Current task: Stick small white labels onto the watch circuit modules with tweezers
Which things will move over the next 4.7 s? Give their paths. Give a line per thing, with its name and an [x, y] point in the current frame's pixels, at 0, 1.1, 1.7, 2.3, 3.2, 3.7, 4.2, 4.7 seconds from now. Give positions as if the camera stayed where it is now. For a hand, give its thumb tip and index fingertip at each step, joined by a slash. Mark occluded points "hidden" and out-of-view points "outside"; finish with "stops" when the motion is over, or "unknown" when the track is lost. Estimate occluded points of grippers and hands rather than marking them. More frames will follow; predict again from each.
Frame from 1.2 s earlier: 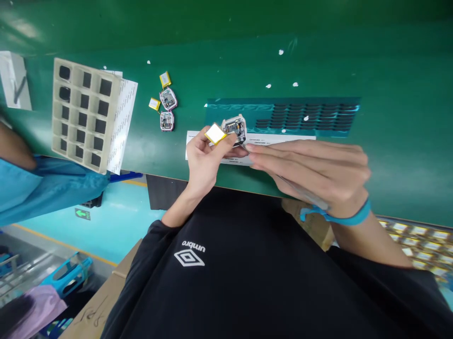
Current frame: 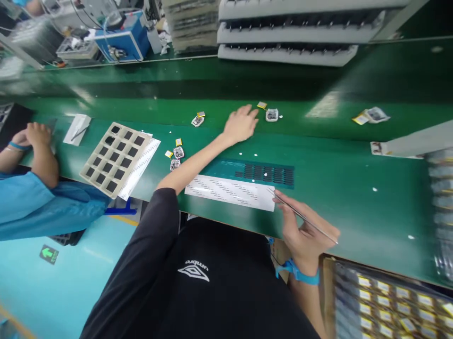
metal tweezers: [304, 218] [278, 188] [252, 185] [250, 182] [254, 189] [244, 187] [244, 199] [253, 179]
white watch module with yellow battery: [272, 115] [249, 177] [236, 179] [227, 182] [229, 187] [221, 187] stops
left hand: [258, 125]/[259, 119] [259, 178]/[258, 172] [236, 180]/[244, 171] [237, 178]/[234, 177] [234, 185]/[238, 182] [228, 186]/[229, 183] [230, 185]/[231, 184] [229, 183]/[229, 182]
right hand: [281, 203]/[277, 196] [255, 177]/[258, 170] [243, 178]/[239, 176] [245, 179]/[236, 180] [244, 185]/[236, 182] [235, 184]/[225, 182] [235, 185]/[225, 183] [239, 176]/[231, 174]

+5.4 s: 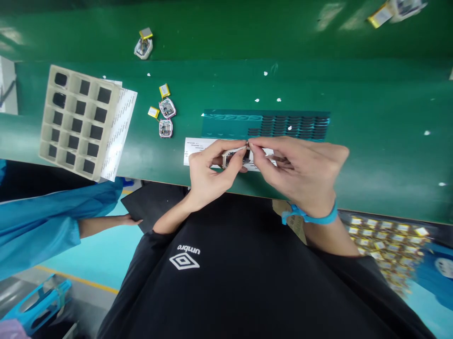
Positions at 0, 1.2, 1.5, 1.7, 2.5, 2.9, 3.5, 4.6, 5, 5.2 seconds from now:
metal tweezers: [275, 157] [290, 152] [298, 154] [350, 160] [335, 166] [368, 151] [352, 146] [297, 124] [325, 119] [357, 131]
white watch module with yellow battery: [237, 157] [248, 162] [253, 162] [268, 175] [259, 165] [271, 154] [275, 157] [251, 142] [256, 142] [240, 108]
small white label: hidden hidden hidden hidden hidden [286, 157] [273, 158] hidden hidden hidden
thin black adhesive strip: hidden hidden hidden hidden hidden hidden hidden [261, 127] [290, 100] [319, 101]
left hand: [246, 150]/[247, 146] [255, 158]/[244, 158] [264, 165]/[258, 156] [274, 176]/[278, 175] [261, 165]/[268, 162] [282, 163]/[284, 144] [289, 172]/[288, 144] [248, 145]/[257, 140] [256, 143]/[260, 142] [249, 113]/[251, 119]
right hand: [254, 147]/[247, 149] [257, 151]/[248, 151] [260, 151]/[257, 156] [364, 135]/[309, 162] [322, 157]/[300, 166] [344, 144]/[318, 150] [321, 141]/[300, 149] [278, 128]/[268, 127] [302, 118]/[289, 115] [337, 125]/[336, 113]

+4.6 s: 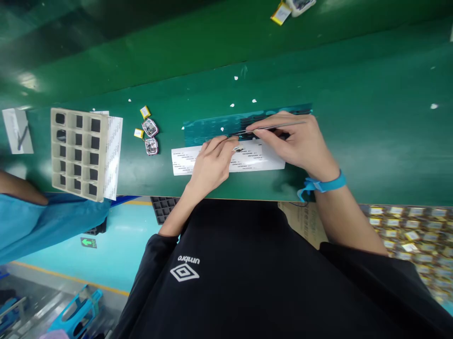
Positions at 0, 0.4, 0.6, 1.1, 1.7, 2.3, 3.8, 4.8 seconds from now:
metal tweezers: [270, 127] [295, 119] [320, 132] [268, 192] [257, 204] [255, 199] [270, 191] [249, 190]
white watch module with yellow battery: [234, 148] [237, 148] [190, 136] [213, 142] [220, 150] [223, 148] [212, 133] [207, 147]
thin black adhesive strip: [237, 134] [256, 106] [275, 109] [225, 159] [225, 167] [227, 163] hidden hidden
left hand: [230, 151]/[239, 145] [236, 150]/[241, 147] [196, 140]/[205, 141] [212, 143]/[210, 150] [222, 154]/[212, 155] [228, 149]/[215, 157] [222, 136]/[213, 139] [216, 146]/[201, 151]
right hand: [253, 133]/[244, 133] [273, 121]/[260, 120] [303, 127]/[293, 118] [249, 173]/[234, 175] [247, 190]/[230, 187] [247, 185]/[226, 185] [253, 171]/[246, 175] [239, 178]/[224, 174]

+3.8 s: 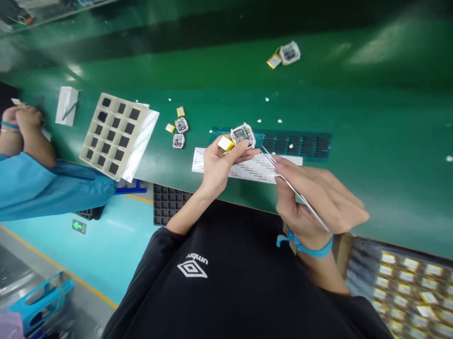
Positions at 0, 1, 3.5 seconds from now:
metal tweezers: [294, 188] [271, 188] [268, 197]
white watch module with yellow battery: [243, 137] [238, 145] [225, 146]
left hand: [252, 140]/[242, 142] [248, 145]/[228, 150] [225, 151]/[217, 146]
right hand: [276, 174]/[279, 164] [261, 178]/[252, 168] [269, 208]/[255, 194]

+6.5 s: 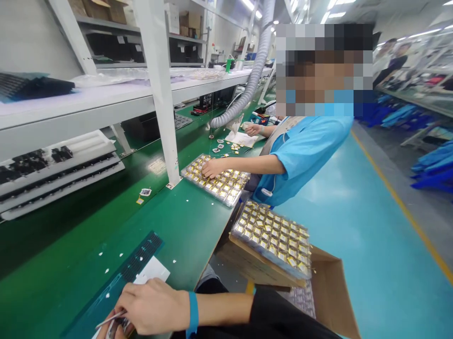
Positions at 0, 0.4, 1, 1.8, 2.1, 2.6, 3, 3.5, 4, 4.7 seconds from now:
metal tweezers: [113, 317] [103, 336] [127, 336] [135, 300] [143, 308] [142, 232] [146, 320] [143, 329] [149, 294] [155, 257]
white watch module with yellow battery: [120, 327] outside outside outside outside outside outside outside outside [132, 314]
right hand: [120, 318]/[122, 307] [105, 334]/outside outside [127, 314]/[128, 315] [135, 308]/[120, 321] [141, 241]/[127, 235] [144, 298]/[125, 320] [144, 307]/[130, 317] unknown

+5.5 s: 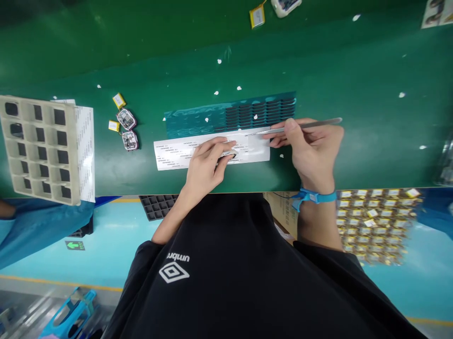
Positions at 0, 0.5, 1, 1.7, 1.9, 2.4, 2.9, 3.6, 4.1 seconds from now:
metal tweezers: [297, 127] [292, 130] [318, 125] [288, 137] [289, 137] [272, 121] [255, 125] [276, 160] [244, 184]
white watch module with yellow battery: [226, 153] [226, 153] [224, 161] [236, 163] [236, 162] [223, 147] [224, 143] [204, 142] [190, 142]
small white label: hidden hidden [253, 149] [231, 166] [231, 166] hidden hidden hidden hidden
thin black adhesive strip: hidden hidden hidden hidden hidden hidden [220, 129] [229, 128] [203, 156]
left hand: [230, 153]/[235, 148] [231, 153]/[234, 148] [233, 161]/[237, 150] [243, 177]/[251, 147] [242, 175]/[248, 145] [220, 152]/[229, 143] [218, 147]/[227, 138] [205, 145]/[204, 148] [196, 144]/[187, 153]
right hand: [282, 119]/[270, 130] [284, 124]/[269, 134] [327, 111]/[282, 129] [283, 130]/[255, 147] [281, 131]/[252, 146] [261, 120]/[242, 125] [241, 127]/[231, 127] [258, 151]/[259, 143] [227, 177]/[221, 177]

